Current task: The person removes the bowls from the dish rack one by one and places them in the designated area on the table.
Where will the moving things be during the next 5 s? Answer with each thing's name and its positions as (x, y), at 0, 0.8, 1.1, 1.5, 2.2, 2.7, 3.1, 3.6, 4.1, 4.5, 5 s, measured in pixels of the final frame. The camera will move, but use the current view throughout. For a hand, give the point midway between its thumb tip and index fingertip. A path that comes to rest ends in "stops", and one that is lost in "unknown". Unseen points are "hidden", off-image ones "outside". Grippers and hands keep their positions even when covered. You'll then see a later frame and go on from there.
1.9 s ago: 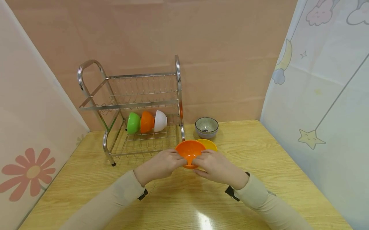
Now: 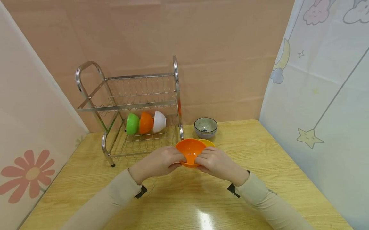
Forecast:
orange plastic bowl: (191, 152) (192, 154) (193, 153) (192, 153) (196, 149) (202, 144) (202, 145) (202, 147) stops
left hand: (186, 167) (174, 158) (173, 169) (172, 179) stops
right hand: (199, 169) (201, 169) (201, 169) (201, 169) (205, 163) (210, 156) (209, 155) (209, 157) stops

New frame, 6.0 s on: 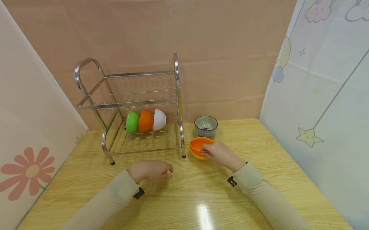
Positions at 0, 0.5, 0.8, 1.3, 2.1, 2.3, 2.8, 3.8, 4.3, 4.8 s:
left hand: (173, 178) (174, 179) (174, 179) (173, 180) (173, 178) (171, 164) (154, 112) unknown

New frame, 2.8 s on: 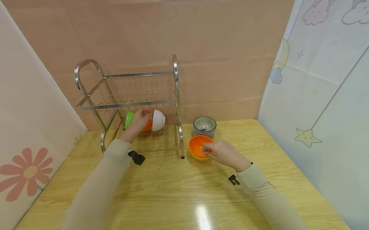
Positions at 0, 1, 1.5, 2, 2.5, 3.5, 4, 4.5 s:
white bowl: (158, 120) (159, 120) (159, 120) (157, 121) (158, 122) (172, 132) (182, 142) (184, 147)

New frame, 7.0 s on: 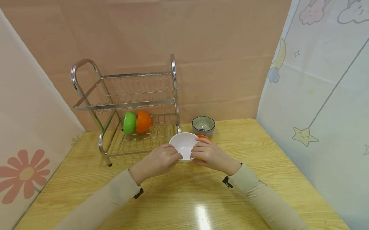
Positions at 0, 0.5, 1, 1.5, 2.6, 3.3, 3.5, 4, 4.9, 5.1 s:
white bowl: (184, 146) (185, 147) (187, 146) (187, 145) (225, 110) (229, 125) stops
left hand: (183, 163) (175, 149) (171, 159) (171, 175) (170, 176) (170, 177) stops
right hand: (194, 162) (195, 163) (196, 161) (197, 161) (226, 118) (230, 129) (231, 131) (231, 134) (231, 137) (230, 136)

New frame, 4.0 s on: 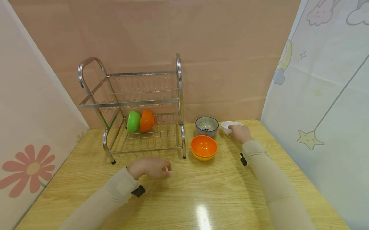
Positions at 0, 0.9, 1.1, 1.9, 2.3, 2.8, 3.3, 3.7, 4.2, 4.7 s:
left hand: (173, 177) (174, 178) (174, 178) (175, 178) (175, 179) (175, 179) (175, 173) (166, 141) (143, 114) (145, 117)
right hand: (234, 134) (234, 138) (233, 137) (215, 130) (199, 152) (192, 174) (194, 176) stops

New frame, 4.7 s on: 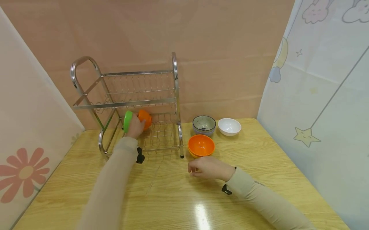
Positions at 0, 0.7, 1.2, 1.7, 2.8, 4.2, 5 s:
orange plastic bowl: (144, 119) (143, 119) (144, 116) (153, 119) (181, 135) (184, 139) (186, 140)
left hand: (142, 117) (140, 117) (140, 113) (151, 122) (179, 150) (181, 153) (183, 154)
right hand: (194, 176) (194, 176) (192, 174) (192, 174) (192, 173) (193, 148) (193, 155)

